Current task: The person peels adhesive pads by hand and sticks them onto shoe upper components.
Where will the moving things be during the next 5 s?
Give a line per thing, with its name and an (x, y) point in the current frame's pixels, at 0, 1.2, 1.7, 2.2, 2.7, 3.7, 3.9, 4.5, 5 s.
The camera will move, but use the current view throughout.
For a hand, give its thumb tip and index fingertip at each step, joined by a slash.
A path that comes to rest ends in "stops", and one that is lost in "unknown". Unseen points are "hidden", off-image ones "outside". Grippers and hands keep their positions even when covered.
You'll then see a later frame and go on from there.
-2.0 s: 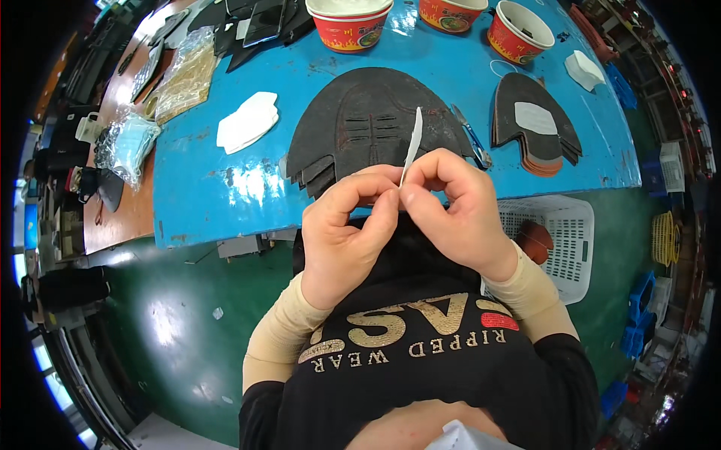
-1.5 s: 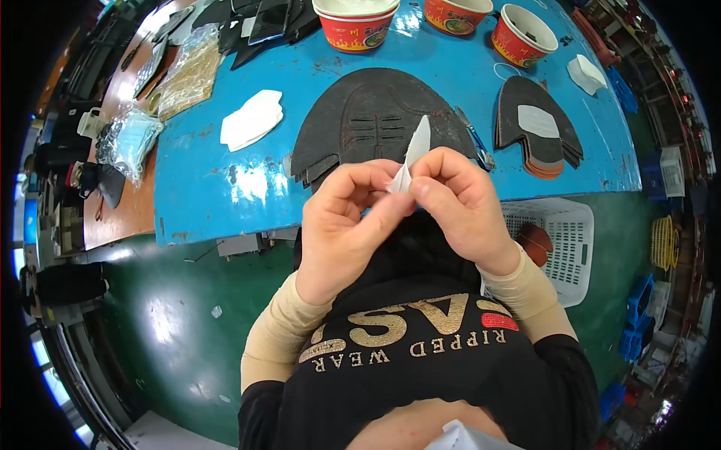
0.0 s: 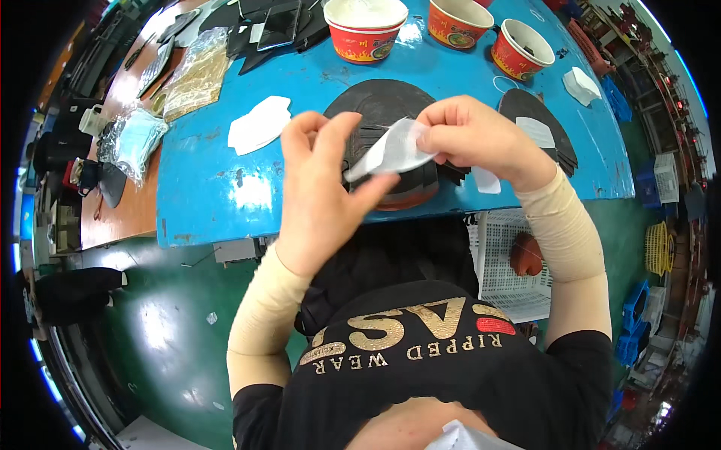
white adhesive pad: (391, 151) (380, 135) (386, 127) (540, 134) stops
dark leather shoe upper: (381, 115) (381, 115) (381, 115) (388, 130) (417, 197) (536, 128) stops
white adhesive pad: (259, 124) (259, 124) (259, 124) (259, 124) (259, 124) (475, 148) (404, 159) (374, 161) (404, 160)
left hand: (376, 176)/(357, 116) (343, 130)/(338, 109) (387, 217)/(369, 134) (354, 207)/(316, 145) (334, 196)/(295, 149) (476, 224)/(475, 162) (399, 178)/(397, 163) (377, 202)/(366, 178) (405, 204)/(406, 174)
right hand: (421, 142)/(420, 154) (424, 130)/(428, 110) (410, 184)/(409, 142) (439, 145)/(458, 124) (499, 193)/(503, 183) (507, 103)/(474, 97) (446, 139)/(430, 114) (432, 163)/(458, 138) (425, 181)/(433, 160)

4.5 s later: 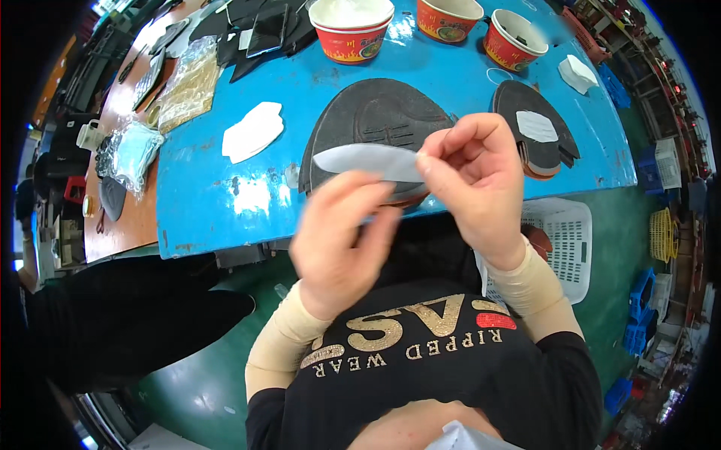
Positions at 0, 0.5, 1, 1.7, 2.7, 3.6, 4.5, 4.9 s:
white adhesive pad: (370, 161) (400, 158) (407, 161) (407, 169) (419, 161) (399, 185) stops
left hand: (372, 203)/(359, 179) (401, 203)/(400, 174) (398, 204)/(399, 186) (387, 200)/(387, 186) (407, 207)/(407, 185) (396, 216)/(397, 190) (393, 209)/(398, 188) (383, 198)/(388, 187)
right hand: (426, 161)/(452, 135) (419, 181)/(427, 158) (417, 190)/(429, 172) (411, 196)/(422, 173) (421, 193)/(427, 167) (406, 201)/(404, 193) (413, 193)/(404, 192) (410, 195)/(403, 194)

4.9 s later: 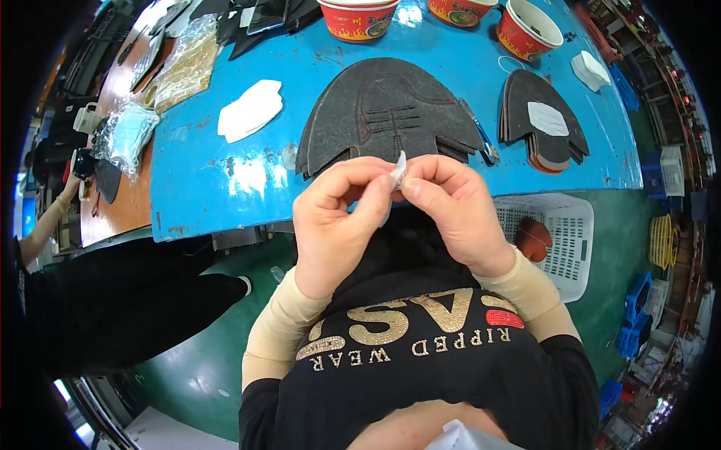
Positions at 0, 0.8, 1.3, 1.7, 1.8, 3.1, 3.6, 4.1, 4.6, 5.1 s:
white adhesive pad: (399, 171) (386, 148) (407, 175) (408, 156) (413, 150) (396, 175) (416, 193) (435, 184) (384, 164) (415, 178)
white backing paper: hidden hidden hidden hidden hidden (430, 213) (427, 225) (441, 234) hidden hidden
left hand: (382, 185)/(388, 173) (321, 160)/(339, 152) (386, 185)/(375, 163) (414, 188)/(393, 182) (393, 185)/(387, 179) (391, 188)/(373, 180) (389, 203)/(388, 188) (417, 230)/(432, 214) (351, 174)/(348, 159) (395, 173)/(369, 128)
right hand: (411, 183)/(403, 181) (562, 136)/(564, 118) (422, 164)/(423, 156) (425, 149)/(428, 153) (436, 141)/(437, 146) (449, 150)/(445, 159) (445, 176)/(446, 181) (463, 163)/(455, 179) (441, 153)/(428, 156) (425, 156)/(424, 150)

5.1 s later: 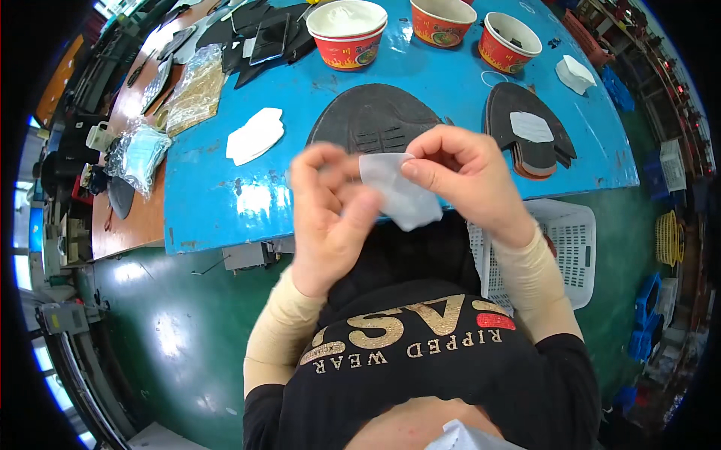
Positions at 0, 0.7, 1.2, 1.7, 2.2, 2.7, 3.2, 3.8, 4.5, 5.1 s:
white adhesive pad: (399, 190) (390, 95) (379, 138) (386, 136) (380, 139) (380, 137) (380, 138) (524, 123) (533, 124) (533, 124)
dark leather shoe upper: (375, 129) (375, 129) (375, 129) (375, 129) (375, 129) (375, 129) (374, 129) (523, 119) stops
left hand: (380, 186)/(357, 148) (344, 96)/(345, 102) (351, 139)/(342, 142) (385, 198)/(366, 129) (377, 229)/(371, 159) (365, 196)/(335, 132) (393, 209)/(379, 157) (276, 210)/(261, 185) (262, 157)/(259, 145) (261, 141)/(258, 143)
right hand: (406, 170)/(407, 165) (421, 86)/(418, 92) (400, 126)/(412, 121) (403, 163)/(412, 129) (415, 180)/(419, 150) (419, 131)/(431, 110) (430, 149)/(442, 140) (560, 115)/(557, 118) (502, 23)/(487, 8) outside

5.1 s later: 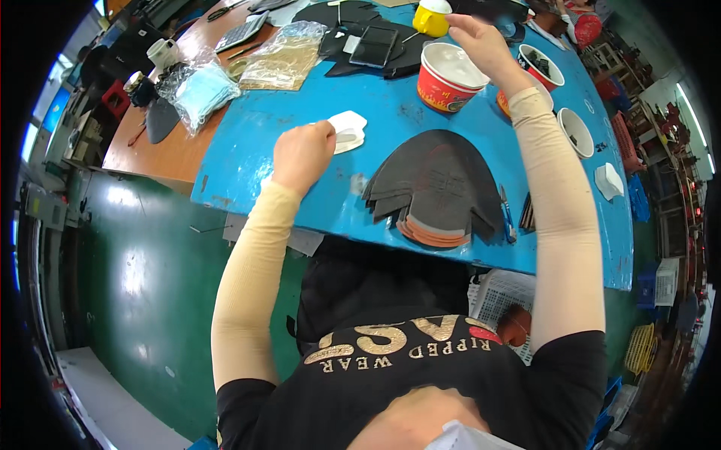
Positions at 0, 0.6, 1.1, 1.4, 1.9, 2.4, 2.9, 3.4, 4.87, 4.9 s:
white adhesive pad: (346, 129) (338, 135) (407, 161) (426, 200) (457, 197) (478, 300) (451, 286) (455, 243) (451, 235) (451, 235)
white adhesive pad: hidden hidden (357, 142) (388, 160) (331, 128) (331, 135) stops
left hand: (329, 138)/(325, 139) (319, 133)/(319, 133) (329, 133)/(336, 123) (364, 151)/(367, 136) (318, 120)/(314, 107) (432, 282)/(431, 247) (422, 274)/(421, 257) (433, 274)/(441, 248) (430, 246)/(436, 234) (428, 245)/(435, 234)
right hand: (447, 33)/(442, 23) (412, 129)/(404, 123) (435, 182)/(447, 144) (426, 172)/(424, 152) (475, 171)/(469, 162) (459, 276)/(457, 263) (461, 272)/(453, 266) (460, 243)/(462, 244) (441, 244)/(434, 244) (441, 245)/(434, 245)

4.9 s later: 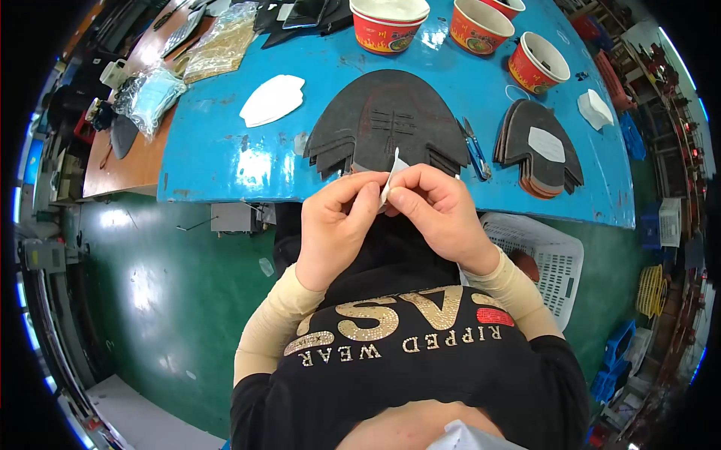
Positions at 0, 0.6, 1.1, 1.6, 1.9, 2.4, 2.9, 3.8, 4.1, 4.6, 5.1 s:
white adhesive pad: (393, 175) (389, 171) (440, 153) (415, 150) (397, 166) (408, 141) (403, 138) (398, 86) (390, 114) stops
white backing paper: hidden (376, 194) (283, 153) (334, 199) (370, 232) (384, 229) (367, 218) (350, 152) (356, 169) (353, 172) hidden
left hand: (381, 193)/(389, 179) (365, 184)/(375, 178) (246, 159)/(248, 154) (409, 184)/(414, 157) (390, 170)/(406, 162) (398, 186)/(408, 180) (375, 171)/(378, 175) (360, 92)/(351, 98) (361, 115)/(350, 123) (351, 121)/(363, 99) (334, 156)/(370, 127)
right hand: (395, 191)/(389, 192) (394, 186)/(394, 191) (476, 142)/(476, 149) (440, 138)/(437, 149) (450, 111)/(434, 107) (428, 117)/(427, 116) (436, 119)/(431, 117) (428, 71)/(421, 72) (409, 108)/(416, 96) (427, 118)/(432, 93) (392, 198)/(403, 134)

